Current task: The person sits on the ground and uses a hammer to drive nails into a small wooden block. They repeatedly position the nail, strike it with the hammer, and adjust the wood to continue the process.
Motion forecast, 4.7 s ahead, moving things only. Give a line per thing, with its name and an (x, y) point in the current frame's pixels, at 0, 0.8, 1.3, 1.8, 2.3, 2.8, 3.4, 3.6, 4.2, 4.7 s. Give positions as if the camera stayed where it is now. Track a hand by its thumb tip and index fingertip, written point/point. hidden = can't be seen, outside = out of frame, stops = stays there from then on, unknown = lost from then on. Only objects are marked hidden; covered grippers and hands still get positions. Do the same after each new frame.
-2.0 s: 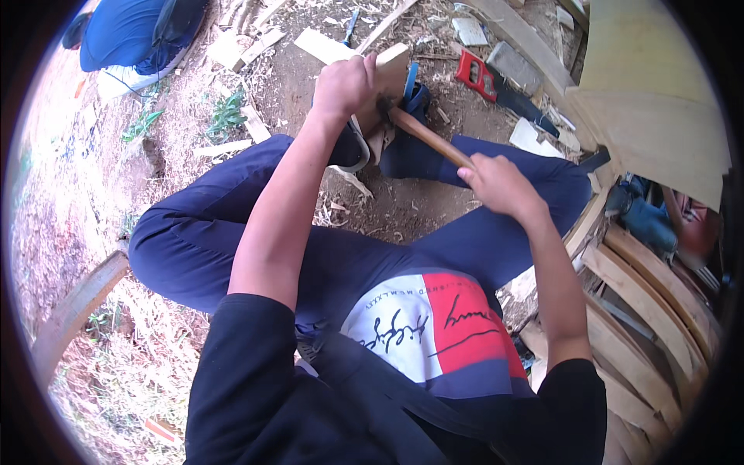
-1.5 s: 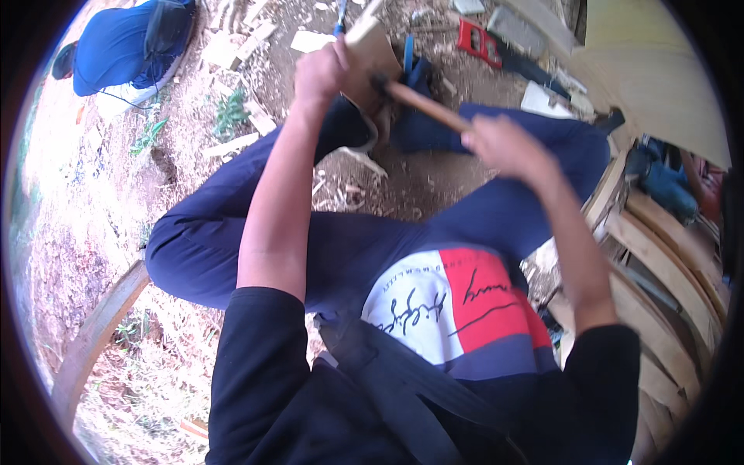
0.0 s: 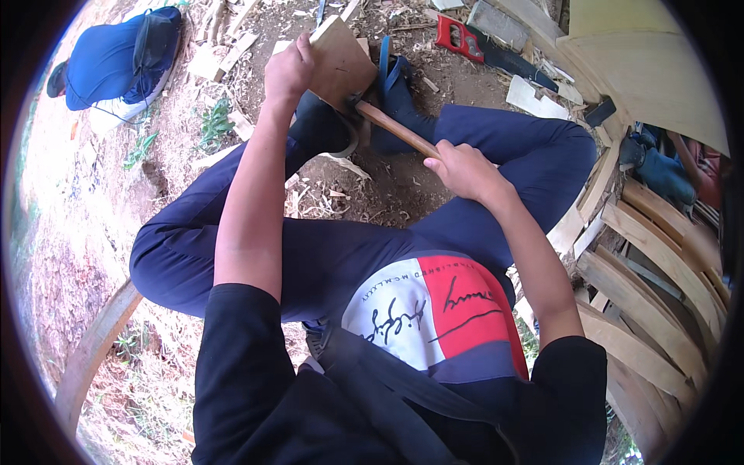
claw hammer with wooden handle: (401, 131) (425, 66) (378, 90) (388, 110) (396, 112) (405, 59) (404, 70) (410, 59) stops
wooden block with attached curved slat: (337, 64) (344, 67) (333, 76) (338, 67) (337, 64) (339, 65) (352, 61) stops
left hand: (308, 36)/(304, 52) (324, 40)/(317, 54) (312, 39)/(307, 50) (314, 31)/(308, 56) (314, 29)/(307, 53) (317, 28)/(307, 56) (335, 29)/(323, 56) stops
right hand: (431, 160)/(447, 160) (431, 142)/(438, 126) (402, 128)/(414, 131) (408, 120)/(396, 143) (401, 141)/(406, 145) (426, 49)/(453, 50) (408, 49)/(444, 57) (414, 36)/(453, 48) (408, 38)/(450, 44) (414, 34)/(451, 45)

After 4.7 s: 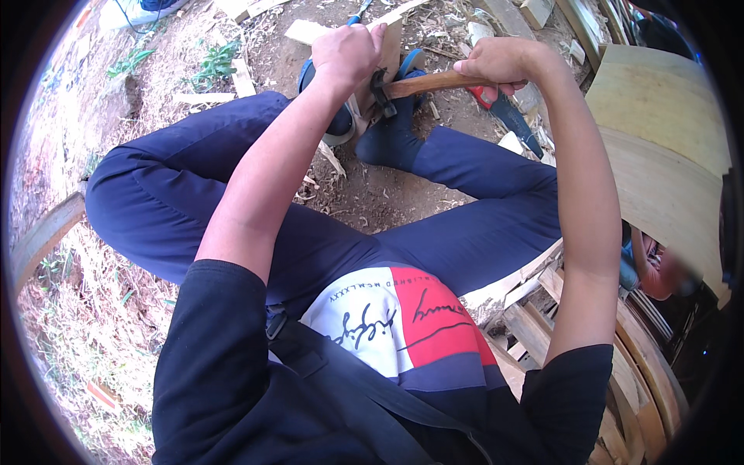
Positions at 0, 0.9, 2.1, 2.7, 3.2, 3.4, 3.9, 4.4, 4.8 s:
claw hammer with wooden handle: (439, 80) (427, 129) (436, 93) (425, 133) (427, 118) (422, 130) (498, 118) (522, 138) (519, 147)
wooden block with attached curved slat: (384, 58) (367, 63) (373, 57) (386, 61) (366, 62) (367, 62) (365, 60) outside outside
left hand: (383, 28)/(358, 45) (371, 20)/(344, 38) (373, 27)/(348, 43) (382, 28)/(354, 44) (368, 30)/(340, 46) (369, 23)/(341, 40) (378, 38)/(338, 38) outside (261, 5)/(296, 8)
right hand: (458, 64)/(483, 87) (458, 152)/(467, 165) (463, 88)/(484, 109) (452, 153)/(458, 158) (452, 141)/(464, 147) (444, 152)/(456, 163) (514, 156)/(511, 163) (488, 104)/(493, 96) (437, 112)/(431, 105)

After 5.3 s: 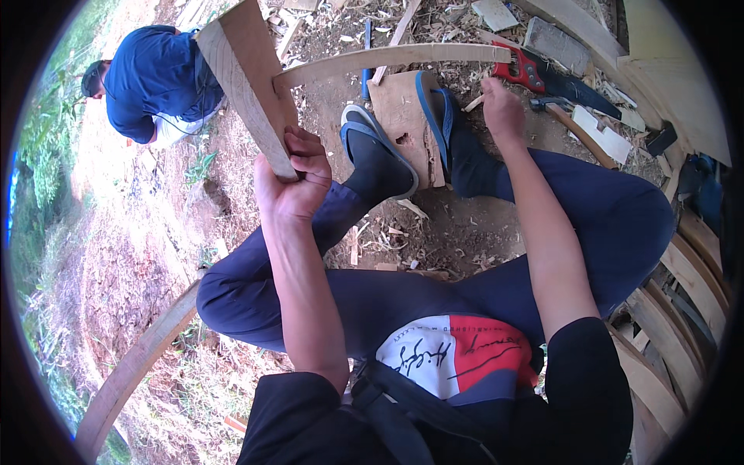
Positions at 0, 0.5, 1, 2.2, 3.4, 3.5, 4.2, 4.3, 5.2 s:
claw hammer with wooden handle: (577, 131) hidden hidden (567, 125) (530, 101) (506, 94) (403, 89) (402, 87) (414, 108)
wooden block with attached curved slat: (262, 86) (214, 196) (261, 242) (358, 101) (386, 86) (387, 85) (399, 80) stops
left hand: (275, 132)/(285, 129) (261, 174)/(285, 163) (290, 183)/(318, 179) (287, 139)/(317, 126) (334, 99)/(351, 116) (333, 99)/(352, 117) (400, 113)/(390, 102) (397, 114)/(392, 105) (369, 123)/(364, 115)

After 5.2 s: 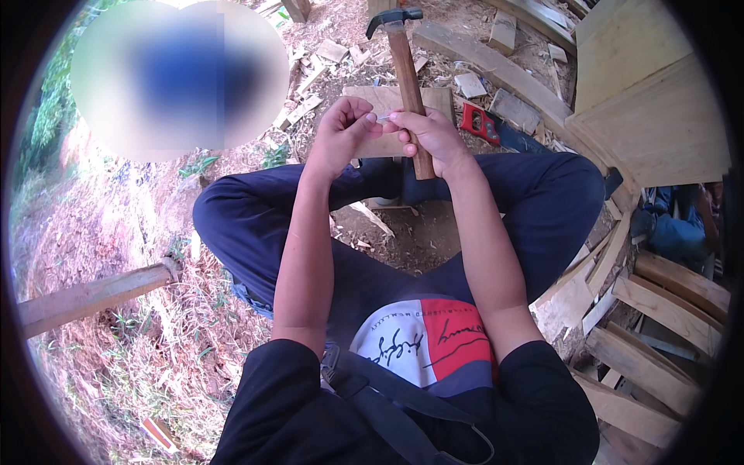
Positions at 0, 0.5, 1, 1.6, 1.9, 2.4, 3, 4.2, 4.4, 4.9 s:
claw hammer with wooden handle: (410, 93) (404, 92) (440, 77) (434, 80) (435, 81) (513, 102) (471, 130) (456, 124) (460, 115) (452, 124)
wooden block with attached curved slat: (393, 112) (393, 112) (393, 112) (407, 113) stops
small metal nail: (381, 117) (380, 118) (373, 107) (385, 97) (386, 100) (381, 96) (386, 99) stops
left hand: (374, 116)/(372, 111) (381, 123)/(382, 119) (376, 107)/(372, 110) (393, 99)/(385, 104) (391, 101)/(381, 105) (393, 96)/(378, 97) (394, 99)/(384, 96) (398, 102)/(392, 99) stops
right hand: (393, 114)/(390, 118) (393, 111)/(396, 125) (434, 100)/(449, 97) (436, 105)/(448, 96) (436, 106)/(451, 98) (538, 77)/(482, 84) (462, 151)/(467, 143) (458, 148)/(470, 135) (460, 143)/(472, 134) (460, 142)/(470, 132)

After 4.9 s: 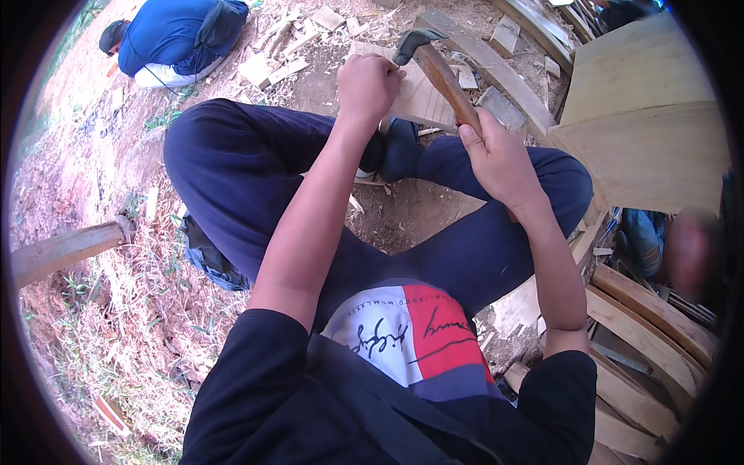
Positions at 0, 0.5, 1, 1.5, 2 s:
claw hammer with wooden handle: (462, 105) (481, 110) (490, 115) (494, 102) (517, 92)
left hand: (402, 74)/(394, 71) (364, 49)/(346, 56) (374, 58)/(352, 72) stops
right hand: (469, 123)/(477, 117) (479, 127)/(478, 122) (493, 135)/(495, 126) (493, 129)/(498, 116) (496, 128)/(503, 120)

